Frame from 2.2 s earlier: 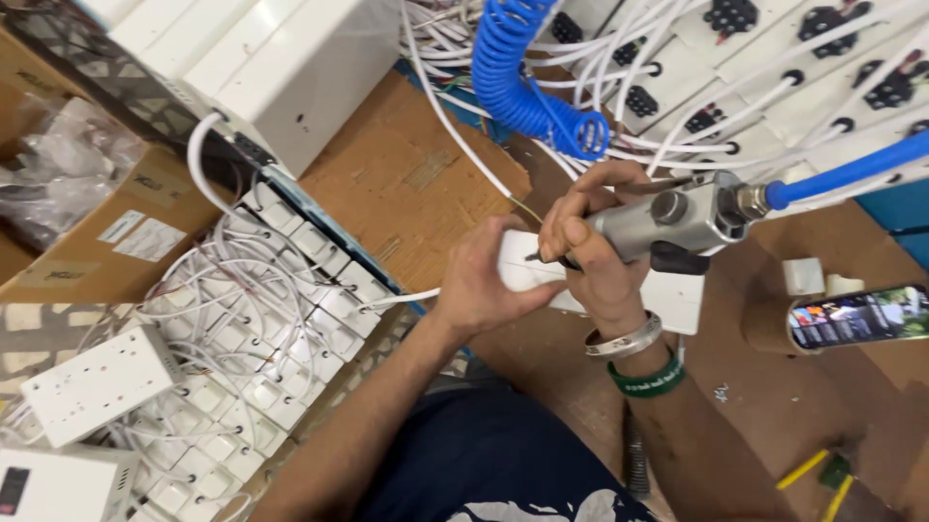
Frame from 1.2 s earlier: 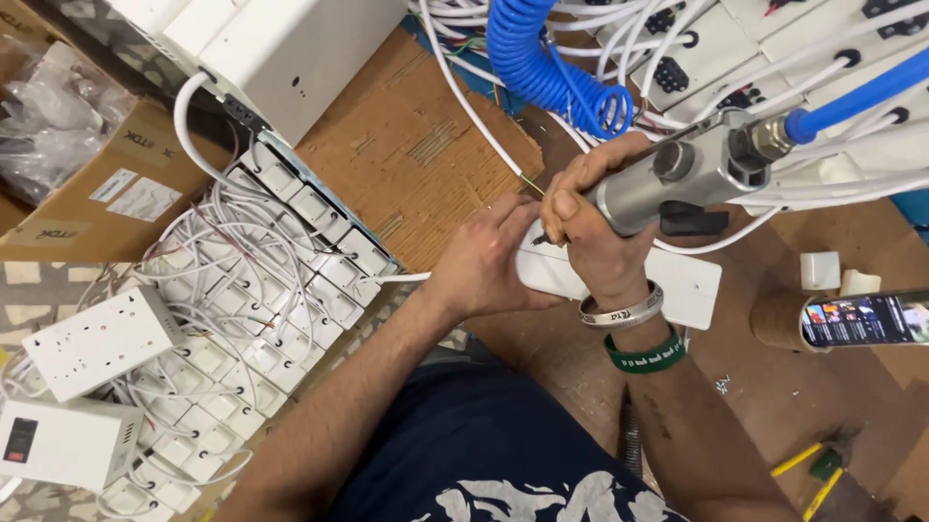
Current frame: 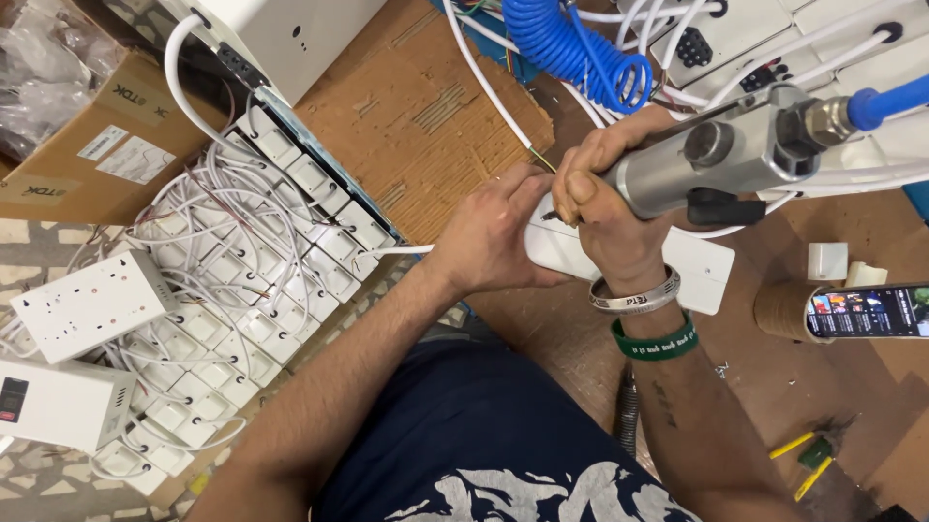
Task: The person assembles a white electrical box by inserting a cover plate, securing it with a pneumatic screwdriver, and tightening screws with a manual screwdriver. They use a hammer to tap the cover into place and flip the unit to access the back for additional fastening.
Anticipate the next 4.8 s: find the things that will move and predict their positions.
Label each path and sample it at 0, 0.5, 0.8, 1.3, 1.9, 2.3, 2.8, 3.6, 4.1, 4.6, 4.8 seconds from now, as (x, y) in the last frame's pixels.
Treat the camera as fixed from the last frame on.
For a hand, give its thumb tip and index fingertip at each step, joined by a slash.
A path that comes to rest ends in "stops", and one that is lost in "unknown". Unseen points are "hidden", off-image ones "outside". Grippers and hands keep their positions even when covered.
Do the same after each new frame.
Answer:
white electrical box: (627, 258) (628, 256) (629, 257) (630, 256) (630, 256) (629, 256) (629, 256) (616, 251) (621, 254) (601, 274) (600, 283)
silver pneumatic screwdriver: (694, 162) (687, 162) (696, 161) (694, 158) (687, 164) (685, 162) (689, 162) outside (802, 495) (765, 469) (765, 469)
left hand: (560, 277)/(557, 184) (562, 274)/(556, 182) (572, 262)/(556, 185) (571, 262)/(556, 185) (572, 259)/(555, 185) (574, 260)/(555, 185) (576, 257)/(554, 183) (558, 271)/(556, 184) (562, 277)/(568, 191) (530, 324)/(494, 215) (512, 308)/(476, 271)
right hand: (577, 177)/(608, 165) (567, 180)/(598, 165) (569, 180)/(609, 141) (565, 179)/(605, 153) (566, 181)/(602, 145) (561, 181)/(602, 154) (561, 183)/(602, 152) outside (759, 489)/(786, 509) (737, 322)/(671, 305) (701, 314)/(654, 325)

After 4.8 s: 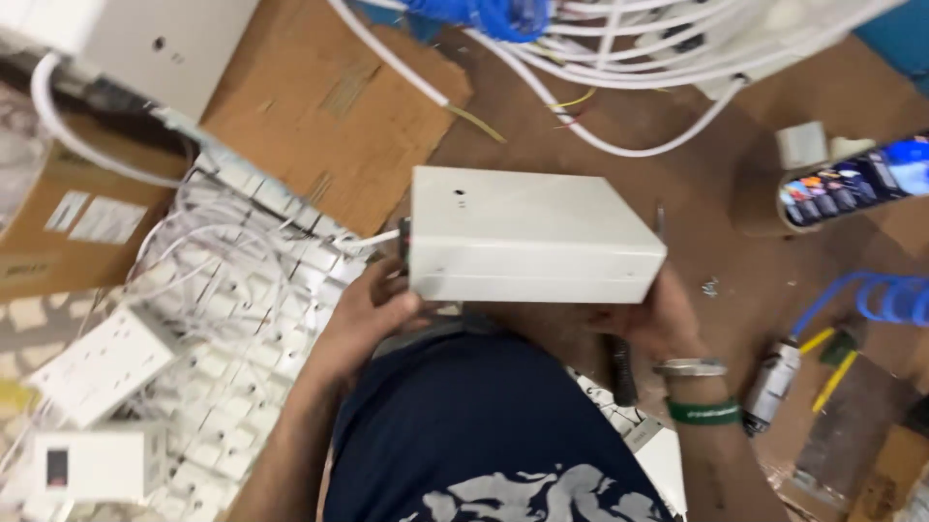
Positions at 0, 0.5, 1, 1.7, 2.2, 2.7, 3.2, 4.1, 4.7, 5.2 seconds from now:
white electrical box: (530, 239) (510, 241) (477, 214) (486, 212) (467, 205) (468, 202) (482, 200) (475, 201) (438, 197) (466, 200)
red-tipped mallet: (620, 365) (620, 365) (620, 365) hidden hidden (618, 301) (566, 337) (570, 340) (387, 283) (440, 279)
left hand: (416, 296)/(398, 262) (428, 304)/(399, 234) (404, 261)/(363, 188) (469, 185)/(439, 161) (550, 256)/(498, 161) (512, 264)/(496, 163) (529, 261)/(507, 167) (509, 216)/(503, 166) (497, 183)/(492, 159) (516, 217)/(501, 170)
right hand: (652, 241)/(611, 264) (572, 304)/(588, 239) (538, 273)/(585, 177) (625, 190)/(586, 175) (632, 188)/(595, 175) (605, 309)/(610, 310) (536, 338)/(525, 369) (566, 345)/(569, 320) (448, 285)/(492, 243) (486, 286)/(497, 208)

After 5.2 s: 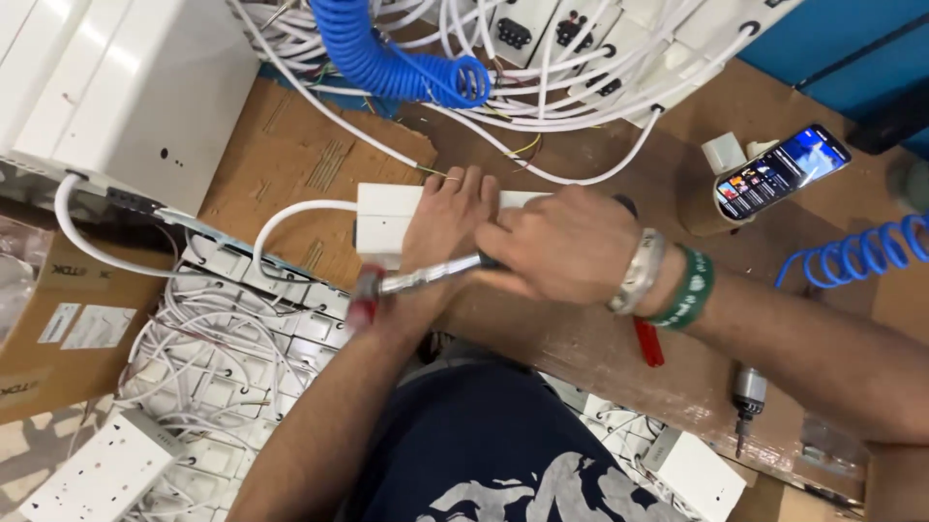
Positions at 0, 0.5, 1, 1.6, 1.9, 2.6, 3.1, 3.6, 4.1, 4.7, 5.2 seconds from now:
white electrical box: (462, 222) (474, 209) (475, 208) (476, 216) (475, 217) (474, 217) (475, 217) (472, 218) (470, 216) (466, 227) (468, 227)
red-tipped mallet: (457, 268) (550, 287) (542, 293) (619, 283) (623, 260) (594, 261) (602, 258) (593, 259) (581, 255) stops
left hand: (506, 229)/(487, 192) (518, 240)/(485, 184) (522, 248)/(487, 179) (525, 257)/(495, 188) (523, 258)/(495, 189) (519, 256)/(491, 188) (520, 257)/(491, 189) (516, 259)/(489, 187) (516, 255)/(486, 187) (517, 270)/(479, 207) (529, 263)/(489, 190)
right hand: (495, 278)/(491, 214) (540, 305)/(554, 316) (547, 303)/(563, 318) (613, 285)/(608, 319) (635, 255)/(610, 285) (608, 253)/(591, 300) (617, 249)/(594, 295) (597, 250)/(586, 298) (610, 207)/(623, 174) (562, 189)/(539, 180) (561, 186)/(539, 180)

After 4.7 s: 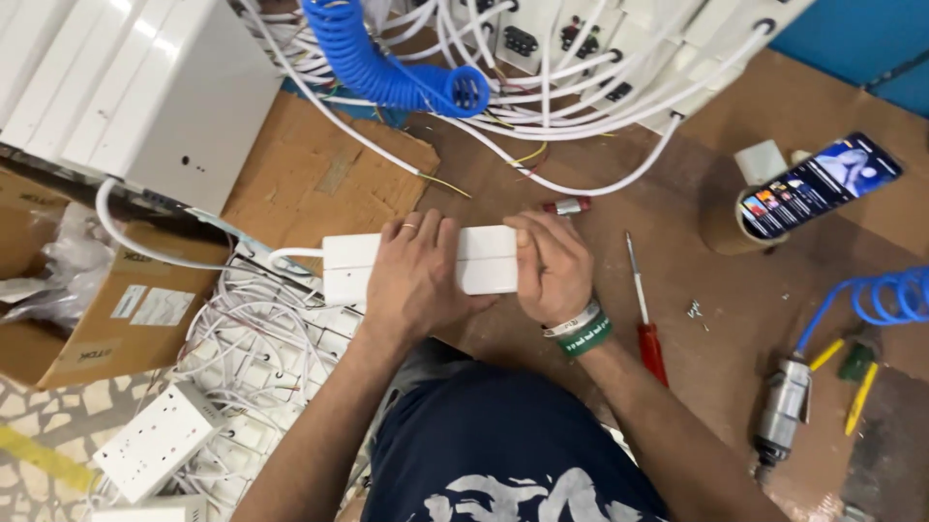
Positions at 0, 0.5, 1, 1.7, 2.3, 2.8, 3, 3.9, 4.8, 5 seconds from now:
left hand: (491, 308)/(452, 240) (501, 302)/(462, 223) (502, 300)/(465, 220) (504, 301)/(466, 223) (501, 301)/(461, 225) (494, 309)/(457, 225) (496, 310)/(459, 223) (499, 314)/(475, 229) stops
right hand: (523, 233)/(503, 221) (523, 229)/(504, 220) (545, 232)/(529, 214) (689, 308)/(706, 311) (685, 277)/(682, 273) (538, 269)/(531, 259) (536, 258)/(530, 250) (544, 230)/(538, 230) stops

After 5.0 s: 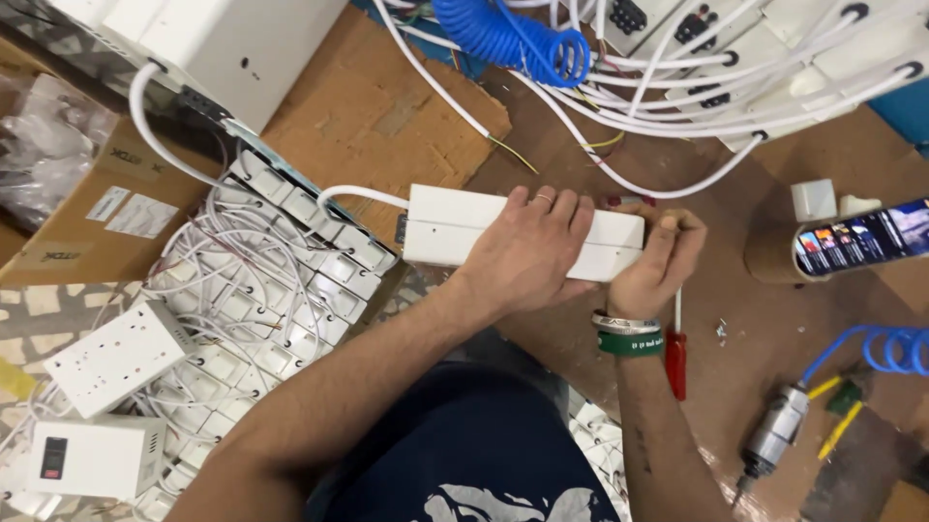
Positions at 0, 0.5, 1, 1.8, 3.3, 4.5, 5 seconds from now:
left hand: (586, 290)/(580, 203) (587, 287)/(584, 200) (585, 285)/(583, 197) (584, 285)/(585, 193) (587, 288)/(580, 198) (393, 202)/(435, 173) (402, 199)/(445, 194)
right hand: (670, 218)/(660, 216) (622, 262)/(632, 250) (619, 264)/(630, 253) (617, 251)/(627, 251) (634, 306)/(653, 304) (655, 246)/(629, 214) (667, 247)/(629, 218)

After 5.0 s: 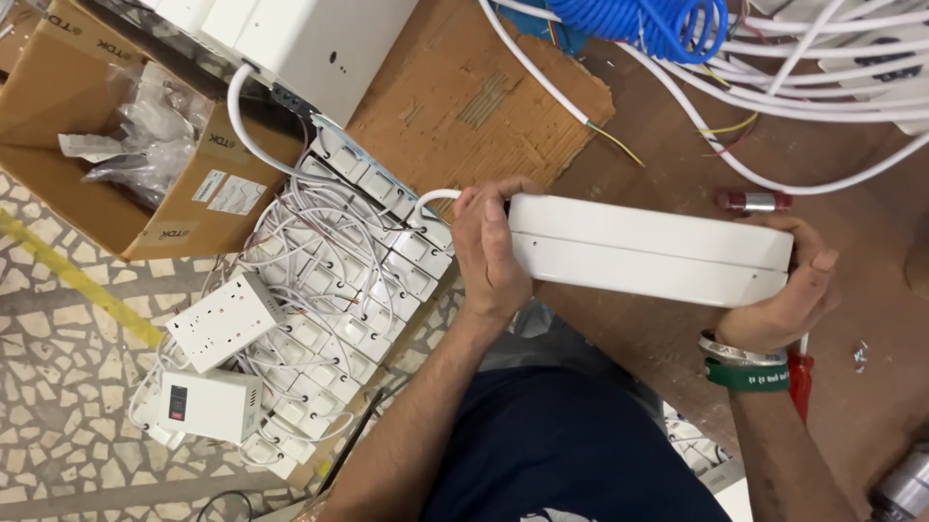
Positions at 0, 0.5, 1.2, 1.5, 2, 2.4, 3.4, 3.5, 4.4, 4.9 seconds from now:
white electrical box: (649, 252) (655, 242) (653, 244) (650, 239) stops
red-tipped mallet: (755, 203) (755, 203) (755, 203) (755, 203) (792, 304) (752, 423) (776, 342) (826, 346) (800, 331) (810, 333)
left hand: (498, 208)/(543, 196) (721, 303)/(662, 191) (712, 291)/(666, 197) (717, 293)/(660, 194) (725, 296)/(660, 209) (729, 292)/(661, 201) (709, 299)/(669, 191) (708, 301)/(671, 191) (708, 296)/(670, 189) (700, 298)/(668, 189)
right hand: (826, 263)/(764, 216) (851, 247)/(790, 205) (810, 252)/(821, 213) (788, 320)/(830, 297) (789, 314)/(829, 261) (694, 366)/(701, 365) (759, 344)/(725, 369) (854, 353)/(775, 373) (834, 326)/(772, 359) (846, 331)/(777, 358)

